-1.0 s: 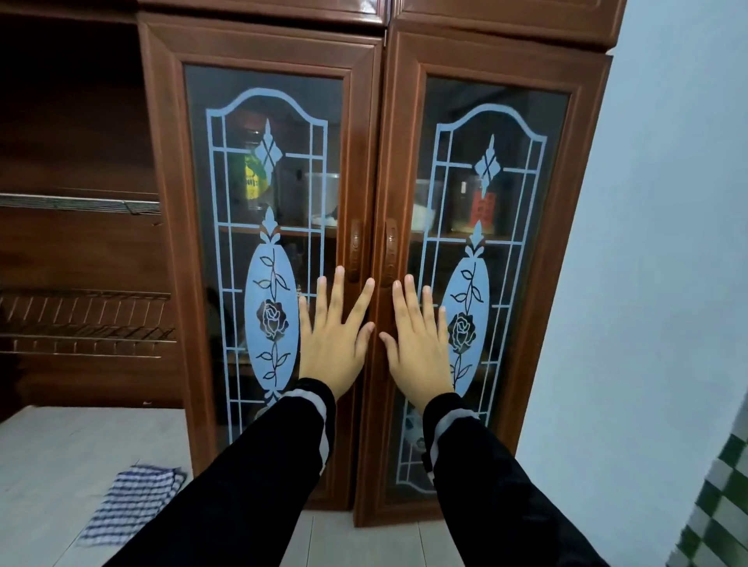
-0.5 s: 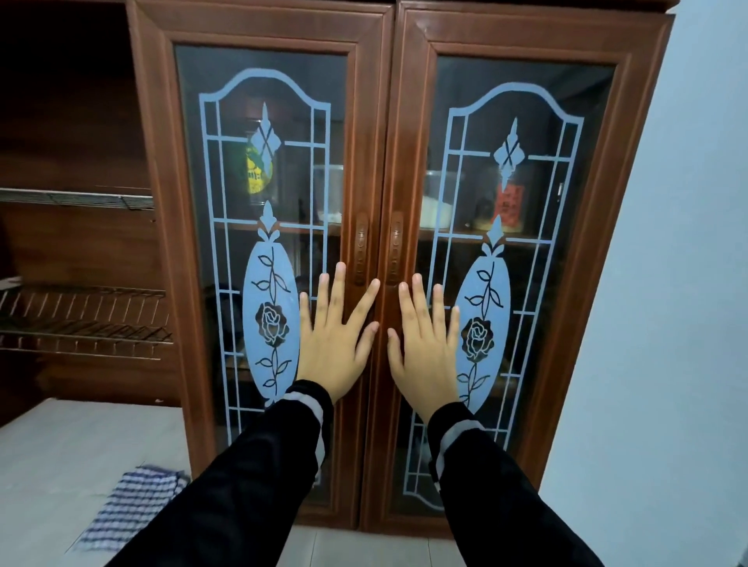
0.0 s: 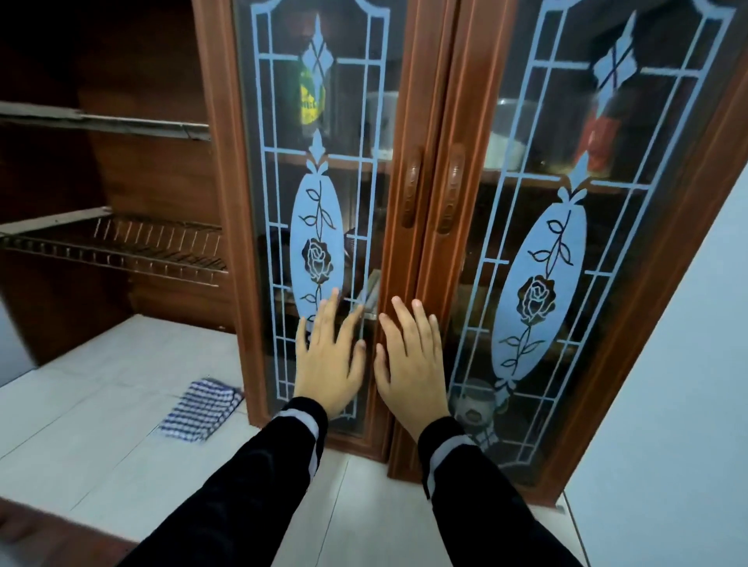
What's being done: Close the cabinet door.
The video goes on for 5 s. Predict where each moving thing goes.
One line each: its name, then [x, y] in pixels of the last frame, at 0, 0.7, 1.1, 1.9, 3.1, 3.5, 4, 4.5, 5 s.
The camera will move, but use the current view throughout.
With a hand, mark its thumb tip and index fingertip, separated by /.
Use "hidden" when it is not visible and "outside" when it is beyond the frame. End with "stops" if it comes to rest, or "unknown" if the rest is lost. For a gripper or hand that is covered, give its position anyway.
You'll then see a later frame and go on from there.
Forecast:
blue and white checkered cloth: [202, 409] [202, 409] [202, 409] [192, 392] [160, 376] [119, 335] [98, 341] [146, 382] [121, 395]
left hand: [357, 340]/[356, 306] [198, 447]/[192, 424] [169, 463]/[170, 432] [186, 420]/[180, 385] [151, 367]/[148, 369] [115, 310]/[127, 311] [104, 307]/[101, 312] [151, 345]/[150, 351] [106, 384]/[123, 385]
right hand: [384, 345]/[386, 314] [238, 443]/[238, 415] [200, 456]/[211, 426] [213, 409]/[214, 390] [192, 377]/[184, 384] [161, 318]/[158, 322] [148, 310]/[143, 316] [191, 350]/[191, 354] [156, 395]/[157, 396]

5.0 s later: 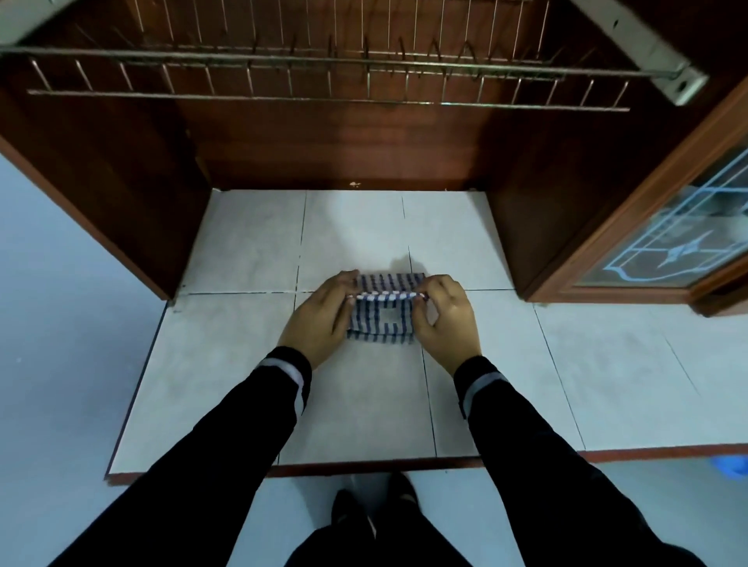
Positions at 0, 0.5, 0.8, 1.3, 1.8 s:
blue and white checkered cloth: [385, 307] [378, 308] [388, 292] [440, 251] [460, 243]
left hand: [350, 298]/[354, 292] [360, 322]/[353, 290] [371, 307]/[359, 276] [426, 266]/[416, 237] [447, 259]/[438, 232]
right hand: [424, 295]/[420, 295] [386, 328]/[390, 308] [389, 309]/[399, 289] [447, 263]/[451, 241] [461, 253]/[468, 231]

